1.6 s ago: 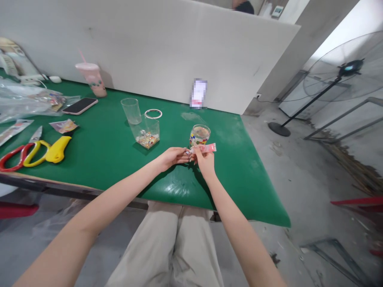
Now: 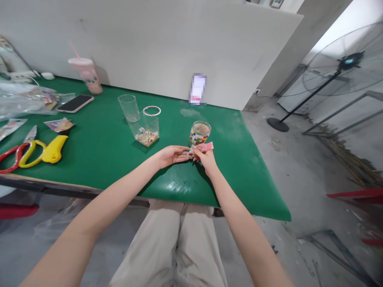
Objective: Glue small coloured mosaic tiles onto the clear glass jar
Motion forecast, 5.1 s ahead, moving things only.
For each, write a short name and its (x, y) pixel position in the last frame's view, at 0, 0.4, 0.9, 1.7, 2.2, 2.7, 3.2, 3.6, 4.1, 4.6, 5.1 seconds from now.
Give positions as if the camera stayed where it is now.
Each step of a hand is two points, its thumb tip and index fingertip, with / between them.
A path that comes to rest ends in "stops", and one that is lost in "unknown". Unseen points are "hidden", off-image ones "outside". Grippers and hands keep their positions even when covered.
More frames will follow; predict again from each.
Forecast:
left hand: (184, 153)/(191, 150) (186, 153)/(191, 151) (184, 151)/(190, 151) (179, 135)/(189, 147) (180, 135)/(191, 147) (180, 135)/(192, 147) (181, 135)/(192, 148) stops

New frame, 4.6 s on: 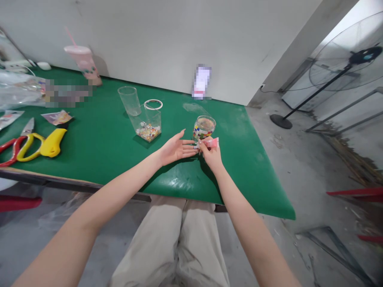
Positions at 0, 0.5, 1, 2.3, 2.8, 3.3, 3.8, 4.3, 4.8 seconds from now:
left hand: (184, 131)/(195, 143) (185, 133)/(195, 142) (193, 148)/(198, 144) stops

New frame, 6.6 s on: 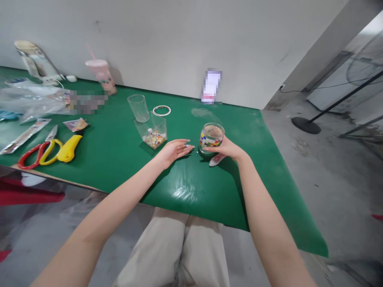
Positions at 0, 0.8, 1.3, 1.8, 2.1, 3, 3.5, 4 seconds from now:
glass jar with mosaic tiles: (211, 140) (208, 140) (200, 143) stops
left hand: (185, 145)/(189, 141) (186, 133)/(190, 135) (183, 132)/(194, 134) (184, 134)/(194, 130) (186, 134)/(195, 130) (183, 133)/(197, 135) (180, 131)/(197, 134) (180, 131)/(195, 132)
right hand: (204, 148)/(207, 131) (200, 151)/(208, 129) (198, 155)/(203, 131) (201, 153)/(203, 131) stops

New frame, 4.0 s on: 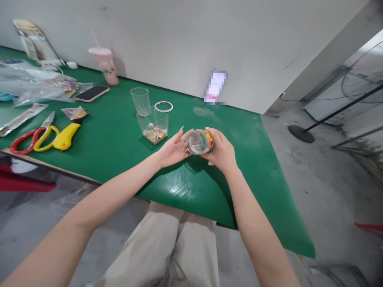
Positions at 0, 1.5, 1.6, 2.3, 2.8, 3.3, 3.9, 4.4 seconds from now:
glass jar with mosaic tiles: (200, 143) (208, 141) (205, 141) (199, 145) (199, 146) (198, 143) (215, 139) (201, 144)
left hand: (182, 128)/(197, 130) (201, 152)/(198, 123) (201, 153)/(197, 124) (205, 157)/(190, 122) (204, 154)/(191, 123) (204, 158)/(188, 123) (191, 133)/(192, 123) (191, 135)/(181, 114)
right hand: (201, 150)/(205, 130) (218, 138)/(202, 134) (215, 139)/(200, 135) (206, 140)/(195, 136) (206, 140)/(194, 136) (211, 136)/(196, 136) (230, 127)/(199, 131) (213, 133)/(204, 129)

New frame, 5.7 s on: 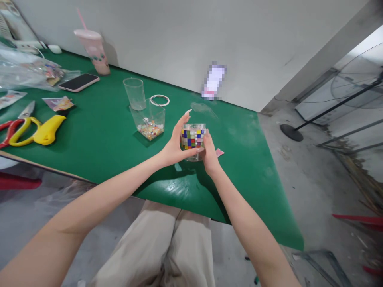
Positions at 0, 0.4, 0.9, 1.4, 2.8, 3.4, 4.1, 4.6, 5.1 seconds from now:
glass jar with mosaic tiles: (193, 141) (193, 142) (194, 141) (193, 141) (194, 140) (189, 133) (188, 137) (191, 140) (201, 139)
right hand: (206, 134)/(198, 127) (205, 134)/(199, 128) (206, 133)/(199, 127) (205, 134)/(199, 129) (206, 129)/(193, 136) (206, 130)/(196, 130) (209, 130)/(196, 128) (213, 128)/(202, 127) (215, 129)/(200, 126)

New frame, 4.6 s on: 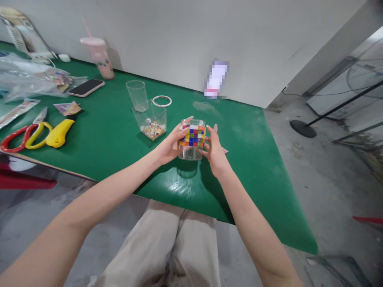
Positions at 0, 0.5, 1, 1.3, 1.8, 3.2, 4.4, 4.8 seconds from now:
glass jar with mosaic tiles: (192, 140) (202, 137) (199, 141) (198, 141) (197, 142) (207, 141) stops
left hand: (189, 130)/(192, 119) (196, 140)/(194, 114) (205, 155)/(196, 117) (204, 154)/(196, 116) (204, 154)/(195, 117) (202, 150)/(199, 119) stops
right hand: (214, 126)/(204, 126) (216, 127)/(201, 124) (215, 128)/(197, 127) (213, 130)/(198, 127) (212, 130)/(196, 128) (224, 126)/(204, 127) (221, 128)/(205, 130) (221, 127)/(201, 133)

